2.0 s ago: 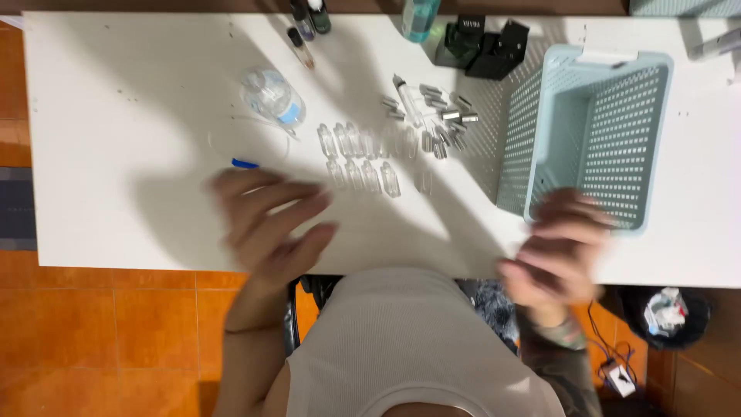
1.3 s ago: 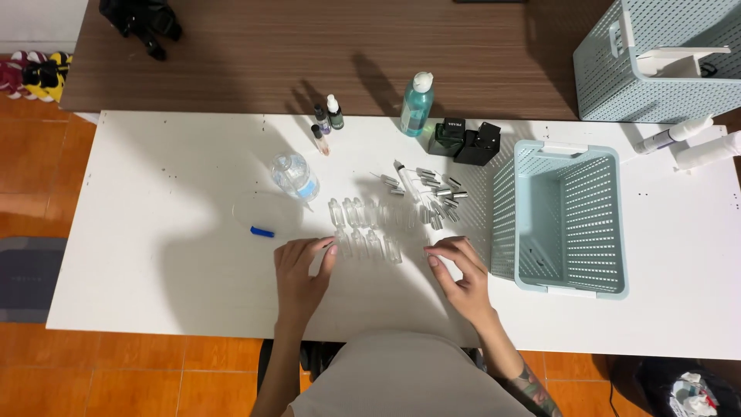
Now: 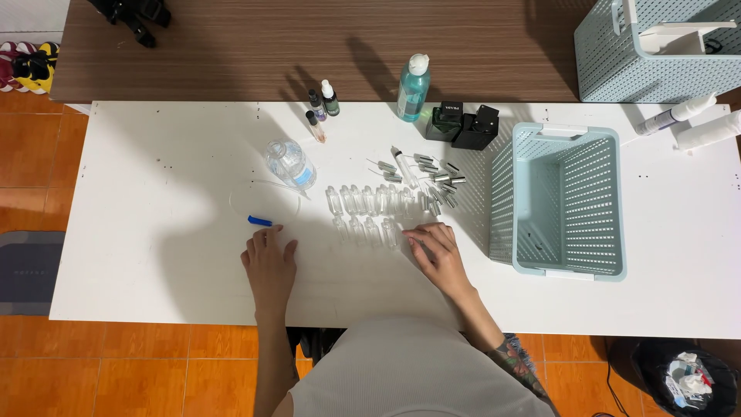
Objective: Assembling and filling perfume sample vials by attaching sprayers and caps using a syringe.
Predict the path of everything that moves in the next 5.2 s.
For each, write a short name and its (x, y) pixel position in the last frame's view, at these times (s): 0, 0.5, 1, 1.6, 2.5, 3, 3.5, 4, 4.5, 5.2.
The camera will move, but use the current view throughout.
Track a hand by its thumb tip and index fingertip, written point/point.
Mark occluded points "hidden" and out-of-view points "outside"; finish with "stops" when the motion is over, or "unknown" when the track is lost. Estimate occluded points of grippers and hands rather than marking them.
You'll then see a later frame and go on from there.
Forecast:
clear plastic syringe: (404, 167) (404, 167) (404, 167) (404, 167) (408, 167) (418, 190) (451, 220) (450, 224) (446, 224) (453, 232)
clear tube with blue clamp: (261, 221) (261, 221) (261, 221) (277, 230) (348, 233) (354, 220) (376, 202) (404, 211) (341, 232) (337, 236)
left hand: (292, 242)/(282, 231) (291, 241)/(277, 231) (272, 233)/(256, 221) (282, 230)/(279, 224) (340, 232)/(348, 234) (354, 229)/(358, 233) (366, 205)/(376, 201) (386, 215)/(394, 210) (391, 238)/(396, 228) (387, 230)/(396, 226)
right hand: (411, 240)/(406, 236) (415, 238)/(409, 231) (427, 235)/(421, 229) (438, 227)/(433, 220) (407, 176)/(417, 169) (420, 201)/(426, 190) (455, 229)/(444, 213) (439, 230)/(443, 215) (436, 230)/(436, 216) (443, 233)/(445, 220)

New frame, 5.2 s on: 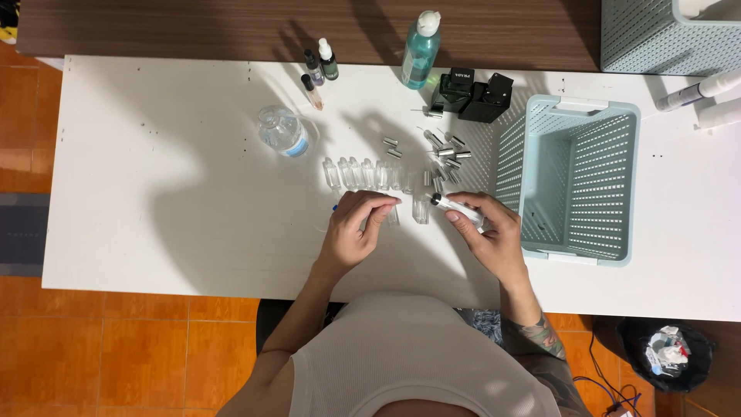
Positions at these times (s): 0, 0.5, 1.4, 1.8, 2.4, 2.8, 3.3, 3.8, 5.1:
clear plastic syringe: (459, 210) (454, 200) (447, 195) (445, 191) (448, 198) (448, 204) (447, 201) (440, 199) (445, 208)
clear tube with blue clamp: (335, 208) (332, 199) (311, 174) stops
left hand: (387, 204)/(398, 200) (392, 202)/(398, 195) (392, 187)/(400, 185) (397, 190)/(405, 186) (400, 190)/(409, 185) (398, 194)/(405, 188) (397, 192)/(403, 190) (393, 185)/(401, 189) (399, 198)/(402, 195)
right hand: (447, 209)/(450, 196) (444, 203)/(446, 191) (439, 198)/(441, 183) (436, 196)/(438, 181) (437, 200)/(435, 187) (438, 206)/(436, 193) (438, 205)/(437, 190) (431, 202)/(427, 190) (438, 210)/(435, 198)

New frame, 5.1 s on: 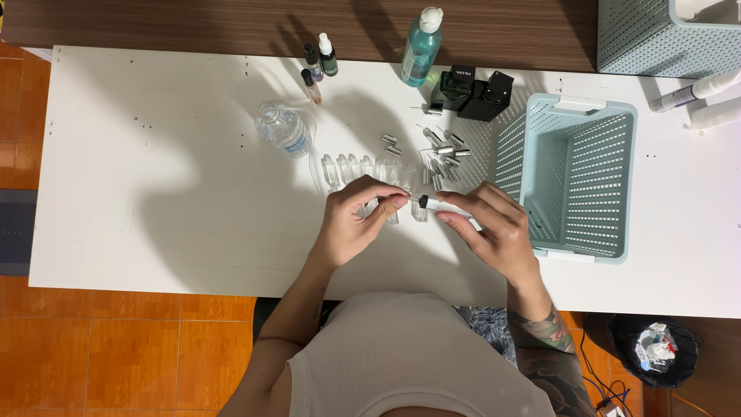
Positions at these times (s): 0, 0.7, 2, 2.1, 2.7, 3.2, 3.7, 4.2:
clear plastic syringe: (448, 207) (446, 213) (447, 213) (459, 206) (477, 196) (466, 195) stops
clear tube with blue clamp: (313, 176) (316, 176) (316, 180) (322, 178) (376, 193) (369, 189) stops
left hand: (401, 198)/(404, 195) (403, 209)/(409, 208) (400, 199)/(412, 202) (404, 203)/(409, 188) (379, 204)/(380, 187) (378, 192)/(379, 185) (373, 195)/(377, 177) (369, 193)/(370, 171)
right hand: (440, 210)/(437, 198) (438, 215)/(437, 204) (438, 215)/(436, 201) (446, 212)/(445, 196) (464, 197)/(466, 184) (454, 195)/(456, 182) stops

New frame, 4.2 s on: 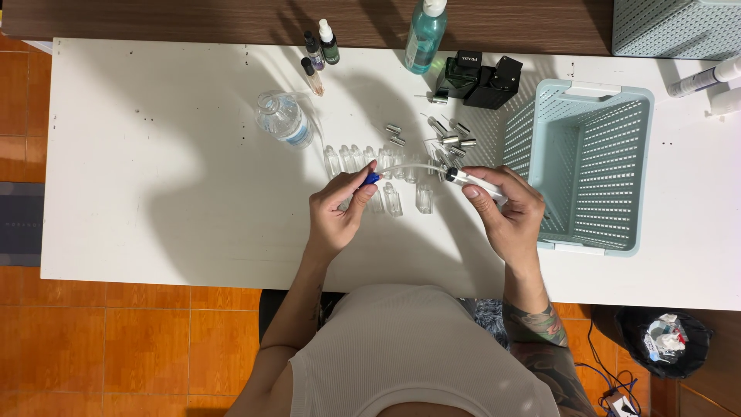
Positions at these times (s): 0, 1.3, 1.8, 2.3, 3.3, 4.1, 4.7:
clear plastic syringe: (476, 183) (442, 159) (423, 171) (399, 183) (383, 190) (380, 198) (377, 195)
clear tube with blue clamp: (370, 178) (360, 158) (341, 174) (324, 173) (319, 163) (312, 164) (308, 162)
left hand: (372, 185)/(373, 163) (394, 196)/(390, 180) (413, 169)/(428, 150) (388, 180)/(413, 169) (361, 183)/(387, 176) (352, 183)/(378, 179) (345, 180)/(372, 173)
right hand: (462, 184)/(466, 172) (460, 169)/(453, 140) (452, 182)/(454, 145) (424, 195)/(416, 205) (410, 219)/(407, 230) (410, 228)/(406, 239) (408, 229)/(405, 240)

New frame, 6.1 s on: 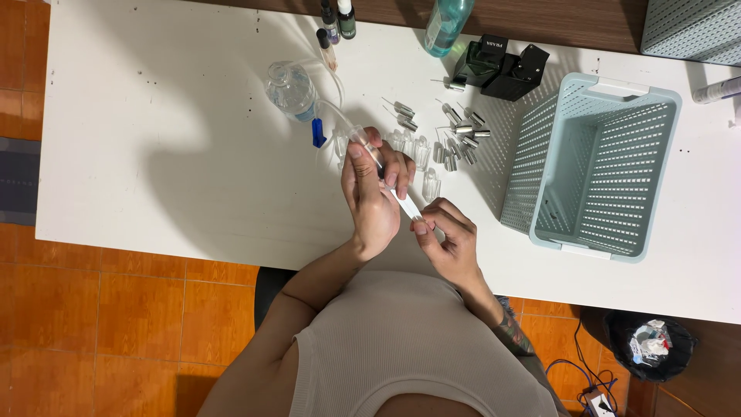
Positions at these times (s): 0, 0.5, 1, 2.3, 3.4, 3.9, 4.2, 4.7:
clear plastic syringe: (388, 182) (391, 184) (383, 192) (383, 194) (386, 197) stops
clear tube with blue clamp: (317, 132) (311, 130) (307, 142) (310, 147) (316, 153) (318, 156) stops
left hand: (353, 150)/(380, 146) (343, 149)/(376, 146) (325, 156)/(363, 153) (335, 165)/(367, 166) (346, 173)/(378, 174) (348, 180)/(380, 182) stops
right hand: (419, 220)/(413, 230) (424, 222)/(418, 232) (430, 232)/(416, 241) (429, 239)/(412, 243) stops

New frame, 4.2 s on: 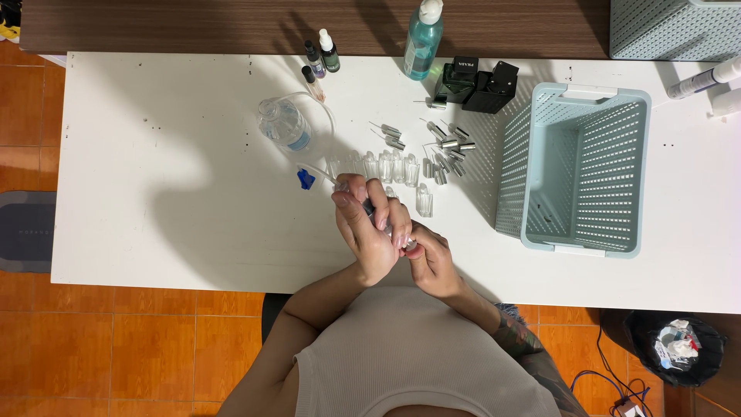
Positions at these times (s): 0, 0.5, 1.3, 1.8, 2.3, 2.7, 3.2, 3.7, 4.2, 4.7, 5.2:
clear plastic syringe: (374, 213) (375, 212) (377, 212) (377, 213) (377, 211) (386, 195) (389, 186) (388, 194) stops
clear tube with blue clamp: (306, 178) (308, 178) (309, 179) (311, 180) (310, 181) (319, 160) (325, 155) (322, 160) stops
left hand: (334, 199)/(363, 199) (335, 198)/(364, 198) (337, 196)/(368, 198) (338, 197)/(369, 199) (332, 198)/(369, 194) (341, 179)/(389, 156) (353, 175)/(397, 168) (357, 180)/(392, 179) (356, 182)/(390, 182) (347, 174)/(389, 171) (351, 176)/(386, 179)
right hand: (413, 248)/(402, 255) (414, 247)/(402, 253) (414, 246)/(403, 252) (413, 243)/(402, 251) (413, 238)/(402, 248) (413, 231)/(404, 242) (417, 222)/(404, 233) (415, 226)/(406, 234) (414, 228)/(405, 233) (415, 226)/(404, 234) (412, 224)/(400, 229)

